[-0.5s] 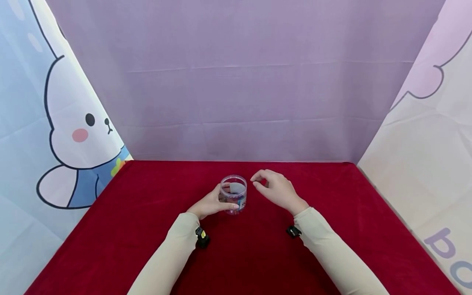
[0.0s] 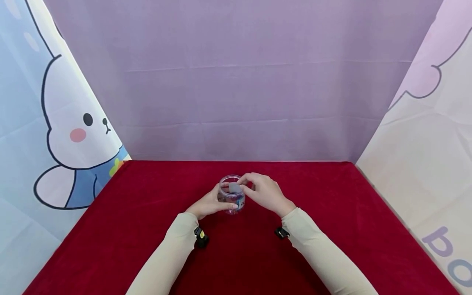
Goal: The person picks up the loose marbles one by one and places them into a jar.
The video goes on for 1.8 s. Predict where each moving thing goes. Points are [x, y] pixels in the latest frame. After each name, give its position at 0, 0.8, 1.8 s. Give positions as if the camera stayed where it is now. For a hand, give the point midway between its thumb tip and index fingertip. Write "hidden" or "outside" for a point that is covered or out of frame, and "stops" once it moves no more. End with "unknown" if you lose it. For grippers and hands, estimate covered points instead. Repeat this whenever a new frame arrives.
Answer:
small glass marble: [238, 184] [228, 190] hidden
right hand: [238, 188] [227, 192] [238, 189]

